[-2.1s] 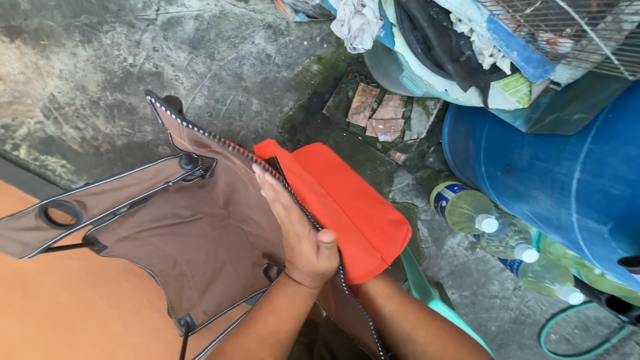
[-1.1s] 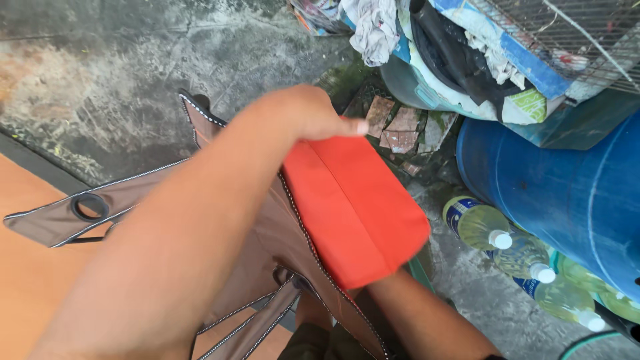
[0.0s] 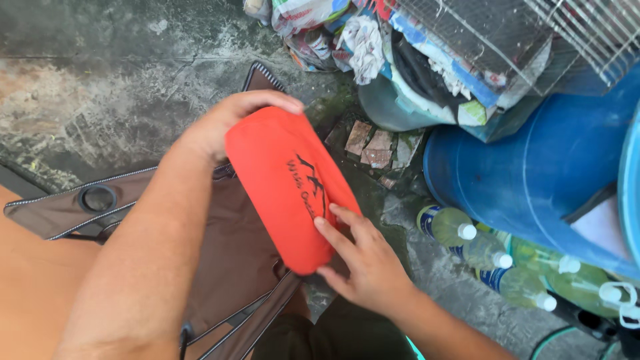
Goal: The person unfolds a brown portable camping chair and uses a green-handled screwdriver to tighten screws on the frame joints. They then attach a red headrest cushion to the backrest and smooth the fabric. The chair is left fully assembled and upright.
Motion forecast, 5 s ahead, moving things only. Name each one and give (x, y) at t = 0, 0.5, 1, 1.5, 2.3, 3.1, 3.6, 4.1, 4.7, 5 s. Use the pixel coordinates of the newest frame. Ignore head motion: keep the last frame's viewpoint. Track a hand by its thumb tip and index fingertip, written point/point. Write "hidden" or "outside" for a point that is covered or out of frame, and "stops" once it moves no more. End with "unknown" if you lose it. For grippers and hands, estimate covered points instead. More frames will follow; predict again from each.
brown folding camping chair: (245, 225) (245, 225) (246, 218) (248, 222) (285, 206) (221, 154) (244, 178) (214, 194) (203, 174) (215, 183)
red headrest cushion: (290, 188) (311, 177) (308, 168) (316, 177) (340, 140) hidden hidden hidden hidden hidden
left hand: (280, 126)/(293, 113) (288, 139)/(311, 112) (306, 120)/(297, 114) (304, 108)/(308, 109) (283, 343)/(267, 331) (303, 275)/(293, 268) (231, 329)/(225, 344) (264, 335)/(262, 333) (250, 326)/(262, 309) (274, 229)/(259, 217)
right hand: (323, 274)/(321, 221) (347, 229)/(361, 203) (354, 206)/(371, 195) (358, 218)/(373, 220) (384, 224)/(380, 222) (319, 267)/(321, 254) (394, 194)/(398, 186) (359, 141)/(358, 134) (372, 138)/(359, 152) (289, 218)/(284, 211)

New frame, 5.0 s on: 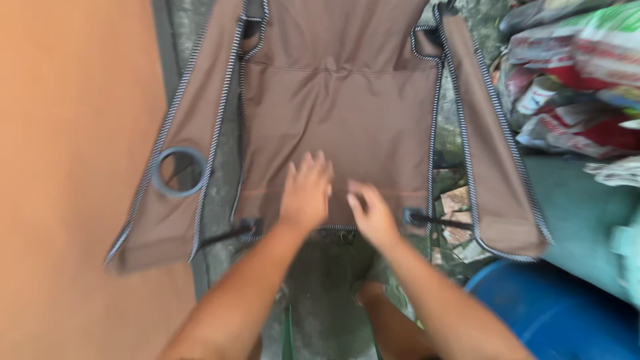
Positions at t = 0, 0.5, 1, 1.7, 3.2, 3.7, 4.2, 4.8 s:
brown folding camping chair: (338, 72) (338, 72) (338, 72) (338, 72) (338, 72) (338, 72) (338, 72) (322, 103)
left hand: (330, 195)/(329, 169) (296, 154)/(280, 126) (293, 267)/(265, 231) (236, 289)/(247, 285) (306, 226)/(294, 180) (292, 168)/(275, 124) (260, 229)/(261, 220) (200, 243)/(201, 243)
right hand: (350, 201)/(351, 188) (345, 151)/(363, 121) (390, 264)/(391, 247) (444, 261)/(416, 256) (340, 219)/(343, 179) (330, 165)/(346, 125) (387, 230)/(381, 225) (485, 202)/(488, 179)

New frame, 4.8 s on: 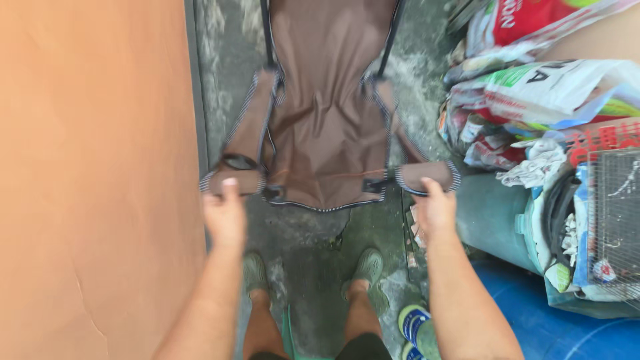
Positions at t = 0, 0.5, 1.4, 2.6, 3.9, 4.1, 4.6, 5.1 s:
brown folding camping chair: (325, 108) (330, 142) (333, 172) (314, 149) (334, 146) (338, 150) (336, 131) (325, 128)
red headrest cushion: hidden (355, 41) (354, 65) (372, 41) (358, 43) (360, 50) stops
left hand: (229, 181)/(225, 186) (328, 193)/(317, 180) (341, 89)/(335, 70) (335, 33)/(330, 6) (300, 21)/(288, 13) (245, 134)/(233, 119) (293, 168)/(294, 170) (212, 193)/(220, 214)
right hand: (425, 180)/(429, 167) (342, 190)/(353, 178) (363, 118)/(375, 106) (331, 95)/(341, 67) (414, 167)/(421, 169) (405, 221)/(396, 209) (390, 171)/(383, 171) (431, 218)/(422, 215)

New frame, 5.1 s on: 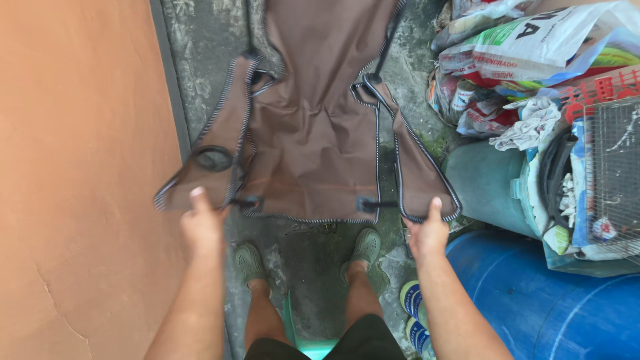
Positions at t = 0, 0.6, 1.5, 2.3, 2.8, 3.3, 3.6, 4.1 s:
brown folding camping chair: (315, 108) (316, 101) (318, 77) stops
left hand: (197, 192)/(210, 212) (170, 205)/(192, 196) (285, 154)/(276, 113) (297, 124)/(291, 81) (309, 181)/(297, 146) (309, 182)/(296, 143) (307, 140)/(298, 93) (224, 187)/(221, 196)
right hand: (438, 200)/(428, 196) (447, 203)/(434, 196) (326, 153)/(346, 125) (320, 122)/(336, 88) (312, 177)/(326, 145) (326, 186)/(337, 155) (339, 135)/(363, 96) (401, 194)/(433, 181)

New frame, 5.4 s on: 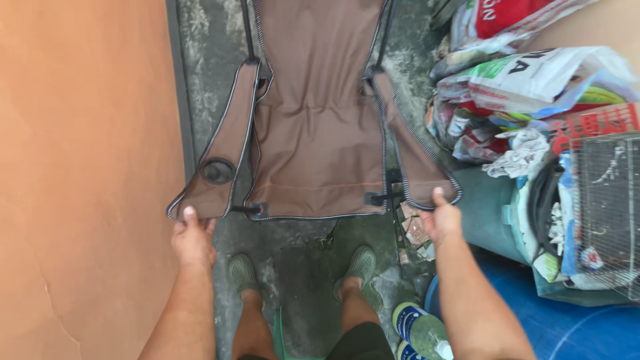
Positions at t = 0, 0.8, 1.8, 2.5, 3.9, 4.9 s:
brown folding camping chair: (316, 110) (326, 128) (334, 107) (323, 104) (309, 133) (306, 123)
left hand: (192, 208)/(194, 207) (314, 162)/(302, 152) (338, 66)/(320, 61) (315, 65)/(297, 60) (276, 152)/(266, 147) (185, 211)/(199, 207)
right hand: (438, 186)/(434, 179) (333, 162)/(340, 154) (368, 76)/(372, 76) (358, 72)/(369, 65) (368, 148)/(371, 143) (426, 198)/(421, 193)

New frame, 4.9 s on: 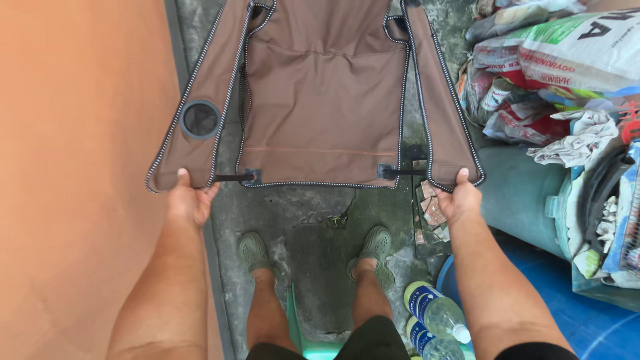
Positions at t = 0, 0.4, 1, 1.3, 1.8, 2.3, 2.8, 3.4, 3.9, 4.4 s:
brown folding camping chair: (326, 55) (336, 59) (327, 23) (327, 23) (323, 23) (322, 46) (273, 132) stops
left hand: (181, 167)/(198, 165) (172, 162)/(195, 159) (265, 186)/(280, 204) (270, 176)/(283, 191) (223, 98)/(217, 107) (209, 90)/(225, 110) (236, 151)/(248, 153) (194, 201)/(243, 217) (209, 183)/(249, 199) (185, 181)/(219, 217)
right hand: (467, 166)/(461, 161) (471, 174)/(462, 169) (387, 195)/(374, 215) (365, 178)/(348, 200) (385, 138)/(374, 157) (433, 115)/(417, 120) (355, 190)/(342, 200) (360, 219)/(320, 238) (361, 198)/(318, 222) (404, 224)/(348, 243)

